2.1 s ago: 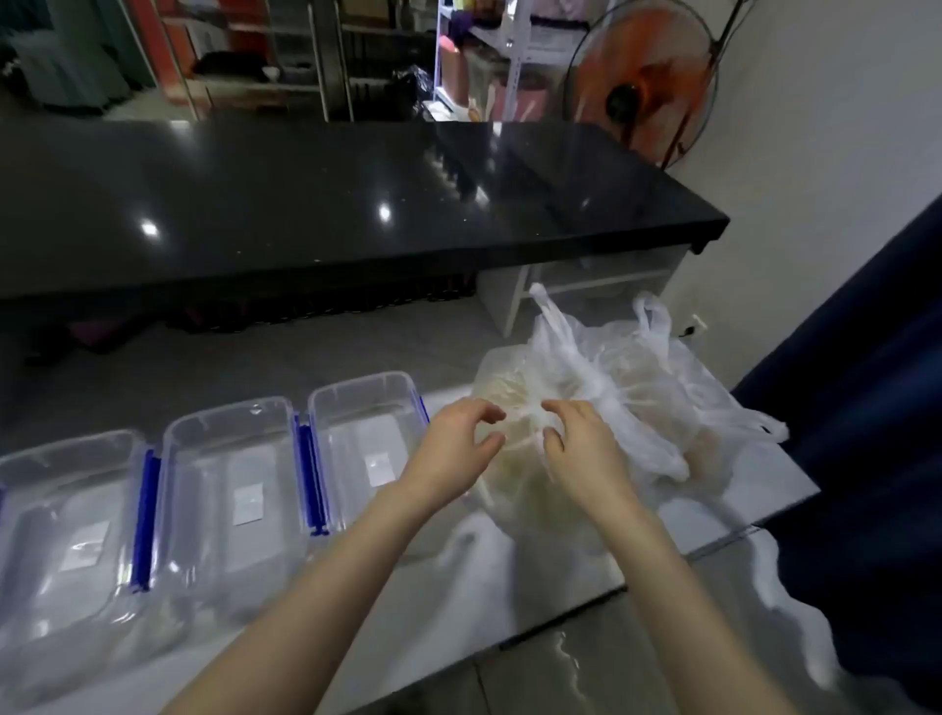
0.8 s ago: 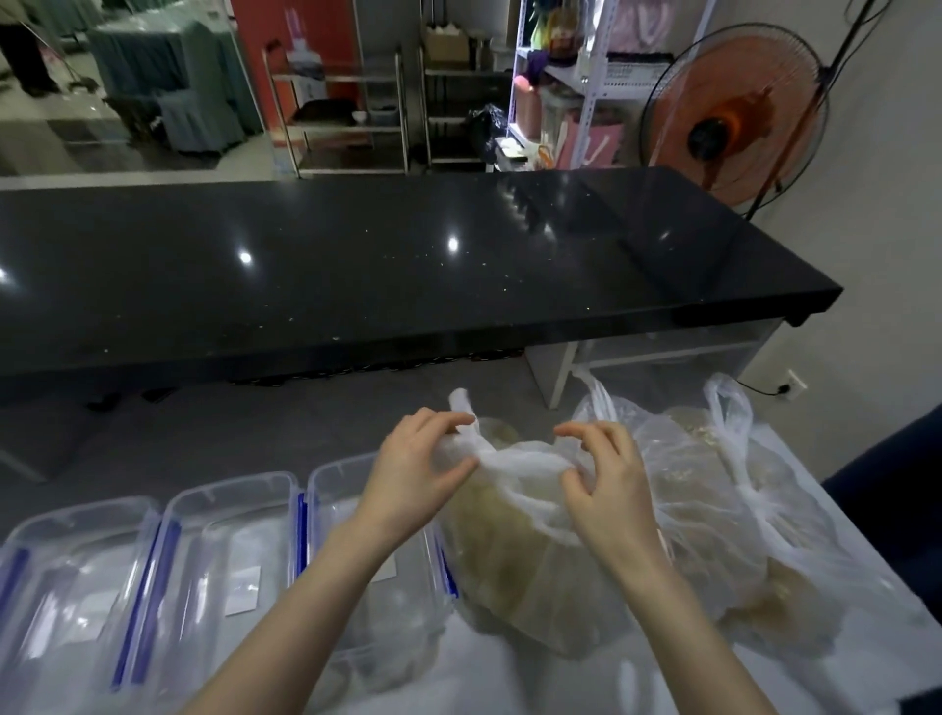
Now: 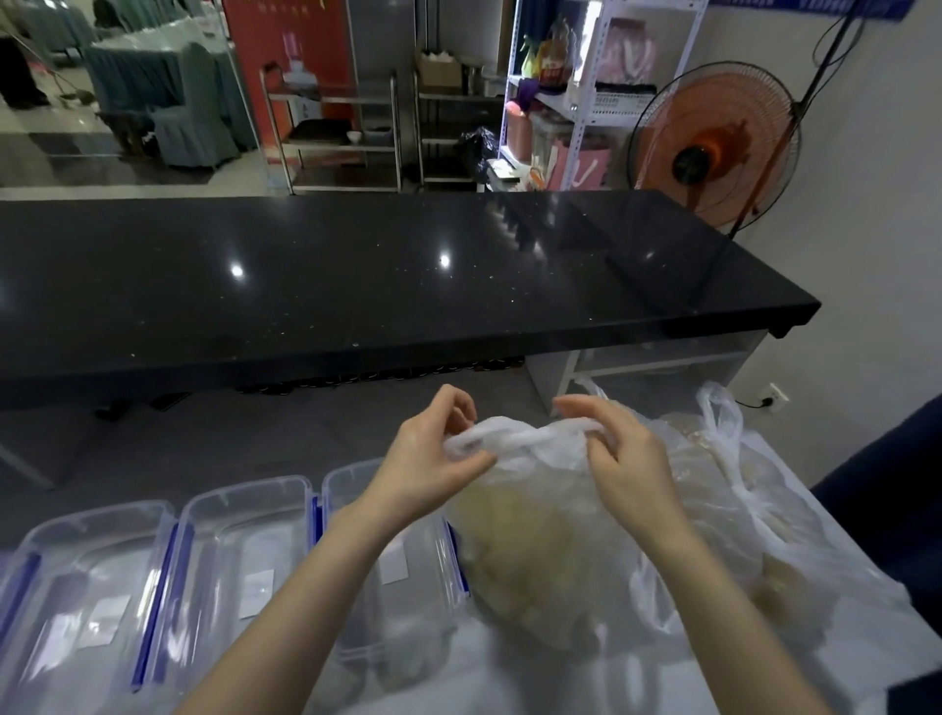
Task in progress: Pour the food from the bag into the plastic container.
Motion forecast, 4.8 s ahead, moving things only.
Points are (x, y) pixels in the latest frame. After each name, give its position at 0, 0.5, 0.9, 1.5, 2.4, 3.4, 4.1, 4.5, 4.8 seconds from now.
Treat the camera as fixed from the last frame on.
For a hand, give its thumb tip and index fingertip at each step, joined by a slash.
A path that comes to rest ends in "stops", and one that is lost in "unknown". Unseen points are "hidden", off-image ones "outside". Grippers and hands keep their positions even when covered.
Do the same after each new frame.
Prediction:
translucent plastic bag for tofu puffs: (533, 531) (528, 527) (526, 541) (506, 560) (519, 570) (463, 447) (274, 564) (307, 582) (307, 584)
yellow tofu puffs: (518, 548) (519, 549) (522, 571) (509, 590) (520, 599) (463, 474) (258, 616) (280, 636) (275, 639)
left hand: (486, 453)/(474, 425) (432, 409)/(451, 403) (485, 467)/(486, 409) (447, 525)/(470, 537) (464, 550)/(464, 485) (411, 447)/(377, 368) (224, 480)/(202, 394) (286, 538)/(286, 448) (304, 524)/(289, 448)
right hand: (589, 433)/(554, 406) (563, 441)/(593, 447) (562, 464)/(514, 416) (542, 506)/(516, 474) (532, 506)/(528, 472) (460, 348)/(453, 332) (305, 456)/(297, 420) (358, 523)/(379, 423) (354, 593)/(316, 536)

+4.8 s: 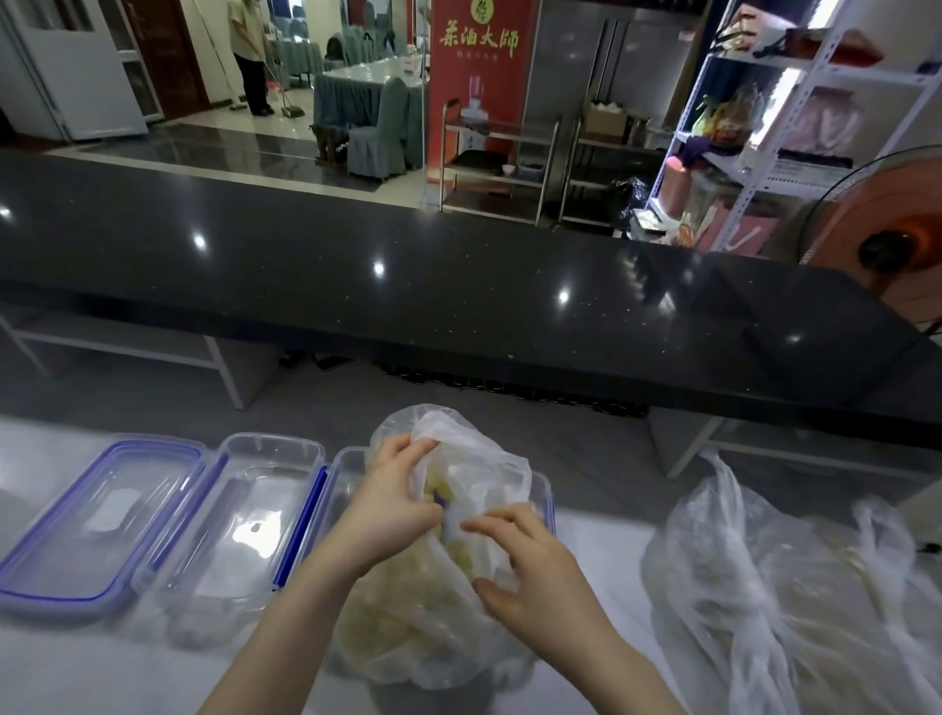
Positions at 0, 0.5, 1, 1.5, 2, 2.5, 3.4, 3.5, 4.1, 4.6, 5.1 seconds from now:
translucent plastic bag for tofu puffs: (434, 553) (446, 554) (446, 551) (434, 540) (461, 563) (475, 559) (488, 562) (483, 569) (491, 568) (502, 565) (505, 574)
yellow tofu puffs: (400, 590) (401, 583) (405, 575) (404, 577) (441, 598) (453, 589) (464, 609) (467, 615) (467, 609) (482, 597) (480, 607)
left hand: (441, 500)/(441, 430) (414, 499)/(407, 450) (375, 513)/(365, 488) (346, 442)/(353, 443) (450, 467)/(439, 457) (429, 488)/(404, 457) (447, 465)/(452, 465) (461, 452)/(469, 446) (462, 484)/(452, 478) (447, 470)/(465, 472) (477, 583)/(479, 471)
right hand: (474, 576)/(455, 514) (501, 577)/(514, 464) (489, 567)/(515, 456) (493, 512)/(527, 422) (457, 547)/(476, 448) (520, 509)/(520, 529) (560, 522)/(548, 483) (519, 517)/(523, 456) (569, 510)/(545, 502) (607, 508)/(578, 472) (547, 518)/(581, 466)

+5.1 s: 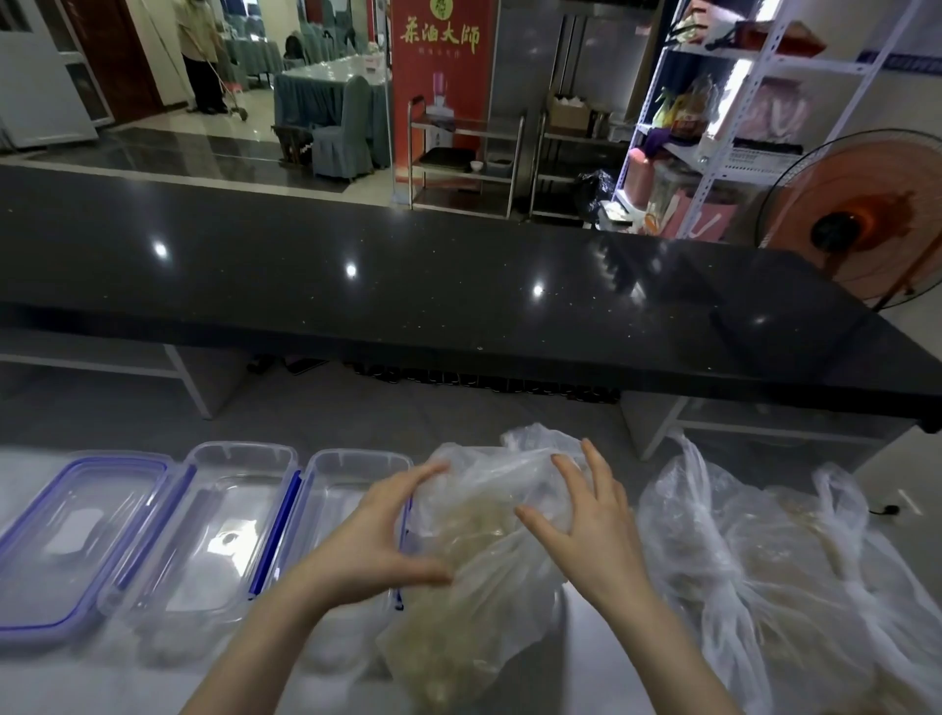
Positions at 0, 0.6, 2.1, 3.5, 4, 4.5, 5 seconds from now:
translucent plastic bag for tofu puffs: (483, 563) (473, 544) (490, 520) (496, 527) (492, 530) (495, 535) (491, 528)
yellow tofu puffs: (459, 597) (461, 582) (489, 559) (487, 572) stops
left hand: (454, 574)/(452, 463) (439, 536)/(434, 534) (445, 487)/(438, 491) (473, 496)/(475, 503) (489, 512)/(469, 508) (476, 506)/(467, 505) (490, 507)/(478, 496)
right hand: (522, 505)/(554, 452) (465, 561)/(469, 504) (556, 517)/(526, 500) (491, 515)/(505, 505) (515, 492)/(512, 500) (500, 510)/(496, 504) (521, 516)/(496, 486)

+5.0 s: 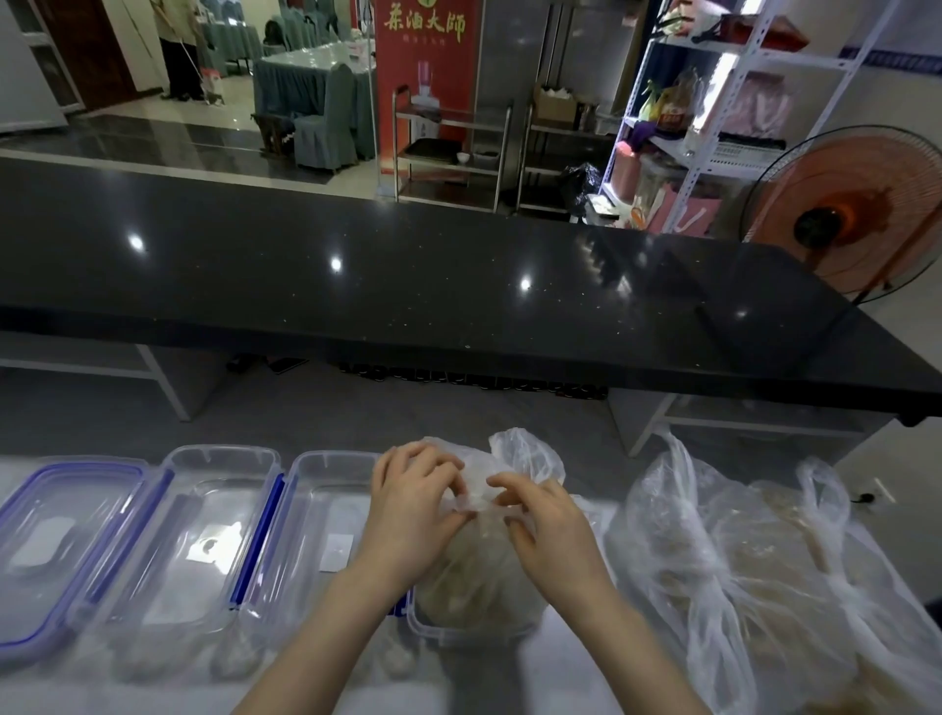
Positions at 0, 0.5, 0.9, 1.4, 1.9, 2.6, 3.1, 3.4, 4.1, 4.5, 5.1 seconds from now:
left hand: (479, 509)/(467, 498) (464, 500)/(454, 503) (465, 510)/(468, 490) (471, 514)/(463, 511) (427, 512)/(425, 512) (452, 518)/(453, 508) (456, 523)/(442, 528) (461, 534)/(473, 517) (464, 522)/(469, 495) (461, 572)/(456, 518) (460, 469)/(491, 451)
right hand: (510, 517)/(485, 488) (481, 523)/(492, 507) (507, 508)/(488, 493) (496, 521)/(483, 509) (523, 531)/(500, 498) (476, 535)/(481, 501) (502, 542)/(477, 523) (515, 543)/(500, 531) (463, 575)/(452, 473) (522, 524)/(518, 533) (473, 518)/(487, 466)

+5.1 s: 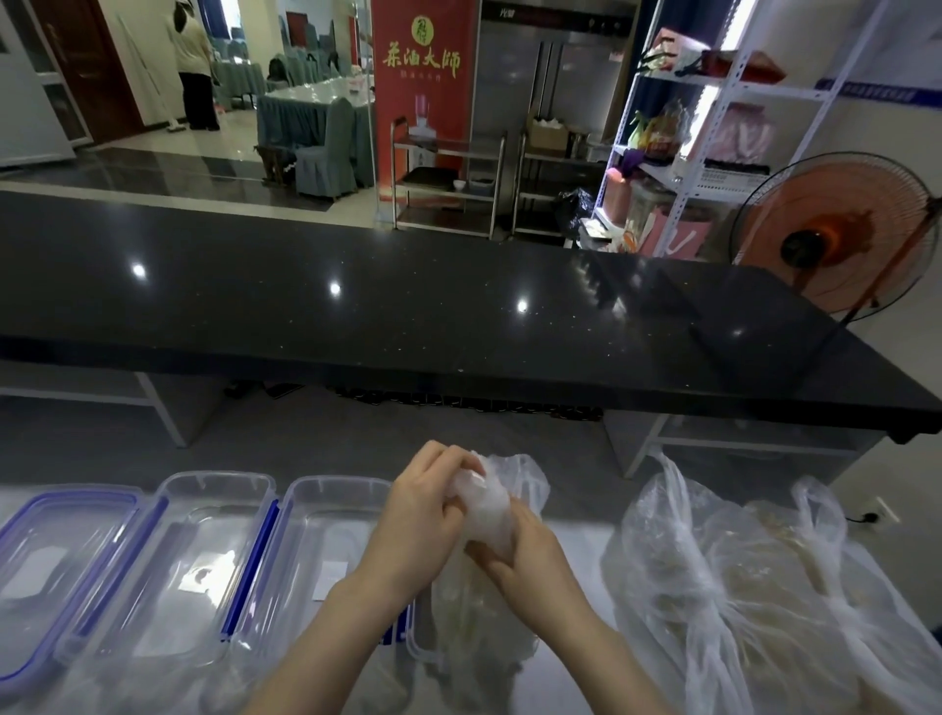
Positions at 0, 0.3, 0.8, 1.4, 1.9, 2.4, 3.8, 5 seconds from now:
translucent plastic bag for tofu puffs: (486, 553) (481, 554) (479, 550) (485, 540) (486, 548) (524, 508) (515, 542) (484, 471)
yellow tofu puffs: (477, 597) (474, 588) (475, 596) (472, 605) (469, 578) stops
left hand: (453, 493)/(484, 474) (455, 574)/(450, 499) (437, 507)/(446, 510) (472, 569)/(465, 506) (458, 492)/(467, 465) (448, 547)/(457, 515) (532, 533)/(499, 450) (466, 466)/(473, 449)
right hand: (468, 542)/(481, 489) (499, 531)/(498, 508) (464, 574)/(489, 457) (516, 514)/(513, 483) (460, 572)/(499, 484) (560, 465)/(564, 439) (486, 543)/(484, 508) (481, 491)/(510, 432)

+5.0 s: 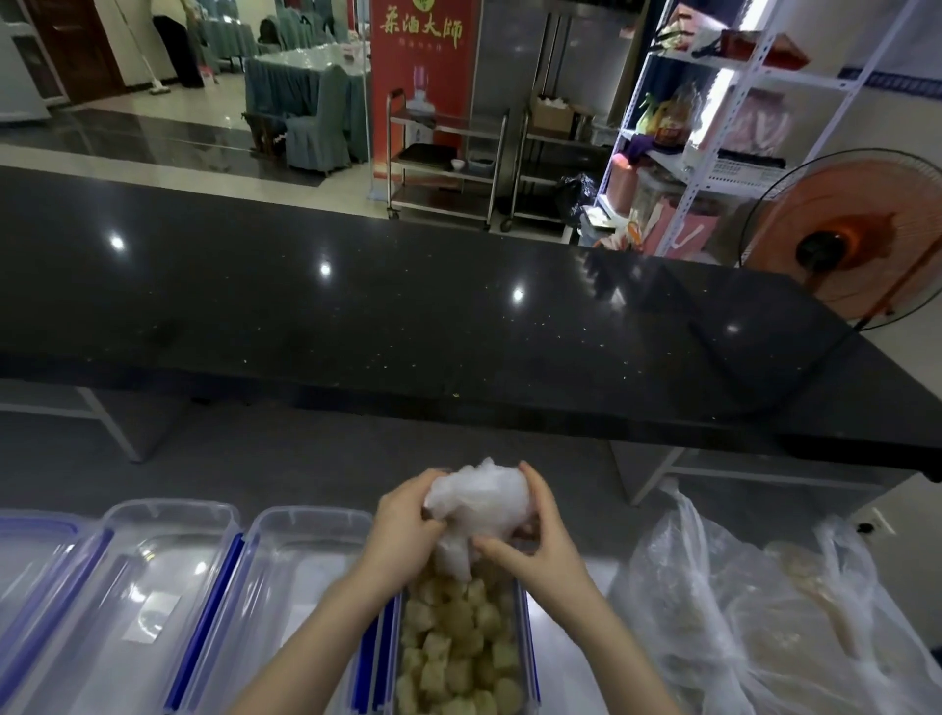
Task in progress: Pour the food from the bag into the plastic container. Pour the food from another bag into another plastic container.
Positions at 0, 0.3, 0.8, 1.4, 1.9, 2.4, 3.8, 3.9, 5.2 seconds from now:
translucent plastic bag for tofu puffs: (478, 504) (473, 488) (459, 456) stops
white plastic bag of pale food: (729, 619) (729, 619) (729, 619) (729, 619) (705, 651) (611, 635) (643, 611) (637, 610) (646, 689)
left hand: (458, 506)/(466, 488) (476, 489)/(462, 471) (481, 624)/(461, 532) (492, 651)/(486, 565) (699, 694)/(709, 635) (677, 653)/(657, 621) (674, 559)/(686, 518) (690, 541)/(695, 523) outside/(661, 683)
right hand: (475, 542)/(510, 468) (475, 511)/(482, 463) (487, 493)/(508, 461) (527, 622)/(521, 572) outside/(717, 673) (704, 663)/(686, 631) (829, 640)/(814, 547) (791, 637)/(772, 536) outside/(697, 684)

